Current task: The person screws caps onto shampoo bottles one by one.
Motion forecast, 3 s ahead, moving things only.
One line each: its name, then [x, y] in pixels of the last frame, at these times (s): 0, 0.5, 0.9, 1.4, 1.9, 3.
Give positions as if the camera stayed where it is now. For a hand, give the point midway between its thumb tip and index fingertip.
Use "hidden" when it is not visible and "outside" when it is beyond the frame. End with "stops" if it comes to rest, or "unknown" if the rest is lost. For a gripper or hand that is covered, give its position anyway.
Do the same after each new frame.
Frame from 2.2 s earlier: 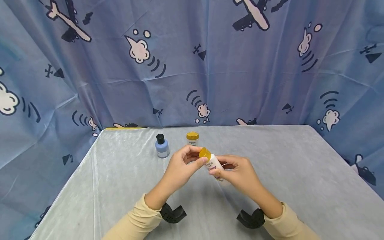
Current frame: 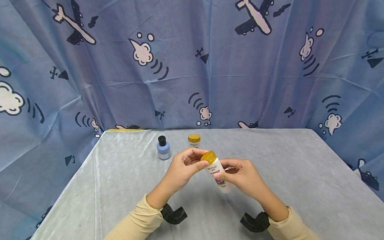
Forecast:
white shampoo bottle with gold cap and purple label: [217, 172] [217, 174] [218, 175] [218, 168] [226, 137] [227, 148]
left hand: [216, 158] [216, 158] [216, 159] [218, 153] [229, 126] [233, 138]
right hand: [220, 171] [220, 171] [220, 172] [221, 164] [230, 134] [232, 145]

